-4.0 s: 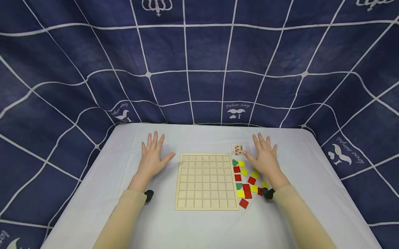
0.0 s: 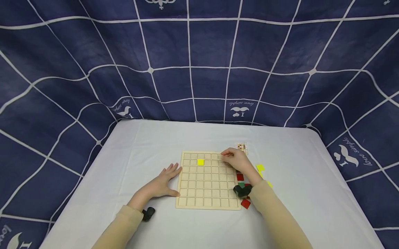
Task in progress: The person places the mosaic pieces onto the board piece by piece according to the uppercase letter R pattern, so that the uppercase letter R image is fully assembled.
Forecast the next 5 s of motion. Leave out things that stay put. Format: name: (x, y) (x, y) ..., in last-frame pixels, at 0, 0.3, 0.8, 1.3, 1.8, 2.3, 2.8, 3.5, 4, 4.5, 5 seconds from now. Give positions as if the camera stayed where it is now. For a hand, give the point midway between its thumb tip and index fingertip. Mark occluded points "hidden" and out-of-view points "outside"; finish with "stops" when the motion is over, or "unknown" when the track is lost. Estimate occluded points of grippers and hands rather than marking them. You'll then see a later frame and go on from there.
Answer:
yellow square tile: (247, 172) (247, 172) (247, 172) (247, 172) (232, 162) (212, 160) (207, 162) stops
right hand: (220, 157) (241, 163) (246, 175) (246, 177) (233, 162) (211, 160) (206, 162) (206, 162) (237, 157) (242, 166) (237, 170)

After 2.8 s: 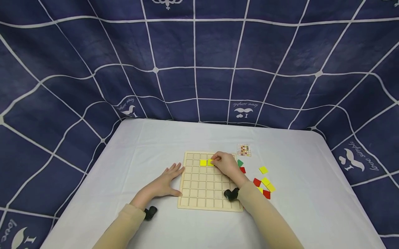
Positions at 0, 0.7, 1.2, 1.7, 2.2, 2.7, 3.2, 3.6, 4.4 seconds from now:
red square tile: (243, 170) (243, 170) (243, 170) (243, 170) (241, 169) (243, 171) (236, 163) (222, 161) (218, 163)
right hand: (209, 163) (209, 162) (241, 158) (245, 167) (241, 171) (242, 173) (234, 165) (220, 162) (215, 164)

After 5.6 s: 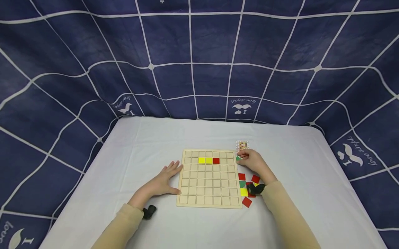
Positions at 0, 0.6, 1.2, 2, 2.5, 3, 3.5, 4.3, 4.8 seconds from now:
green quarter-circle tile: (239, 159) (239, 160) (236, 155) (225, 160) stops
right hand: (236, 160) (237, 163) (232, 154) (222, 156) (220, 161) (225, 158) (241, 170) (241, 181) (239, 171)

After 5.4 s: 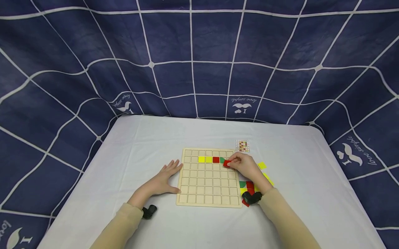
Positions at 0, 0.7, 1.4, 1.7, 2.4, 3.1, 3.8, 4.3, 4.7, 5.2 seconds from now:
green quarter-circle tile: (243, 184) (243, 184) (243, 184) (243, 184) (243, 183) (243, 180) (224, 173) stops
right hand: (227, 164) (223, 168) (228, 168) (238, 177) (240, 187) (241, 183) (223, 175) (222, 176) (221, 175) (232, 167)

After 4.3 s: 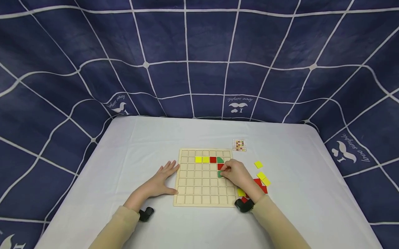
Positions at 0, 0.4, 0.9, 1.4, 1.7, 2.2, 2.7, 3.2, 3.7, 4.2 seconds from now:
yellow square tile: (259, 165) (259, 165) (259, 165) (259, 164) (258, 163) (255, 165) (235, 160) (217, 171) (214, 174) (213, 174)
right hand: (219, 176) (218, 175) (229, 167) (258, 166) (258, 167) (256, 168) (234, 162) (216, 173) (212, 175) (212, 177)

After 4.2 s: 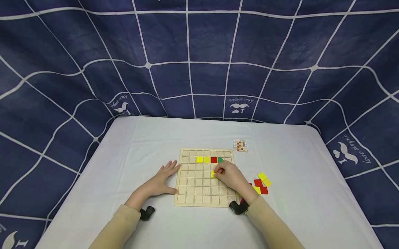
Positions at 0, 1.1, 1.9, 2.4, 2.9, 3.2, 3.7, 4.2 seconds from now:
yellow square tile: (262, 176) (262, 176) (261, 176) (255, 171) (222, 165) (210, 173) (207, 174) (207, 174)
right hand: (213, 177) (262, 178) (263, 180) (257, 173) (222, 167) (208, 173) (204, 175) (204, 175)

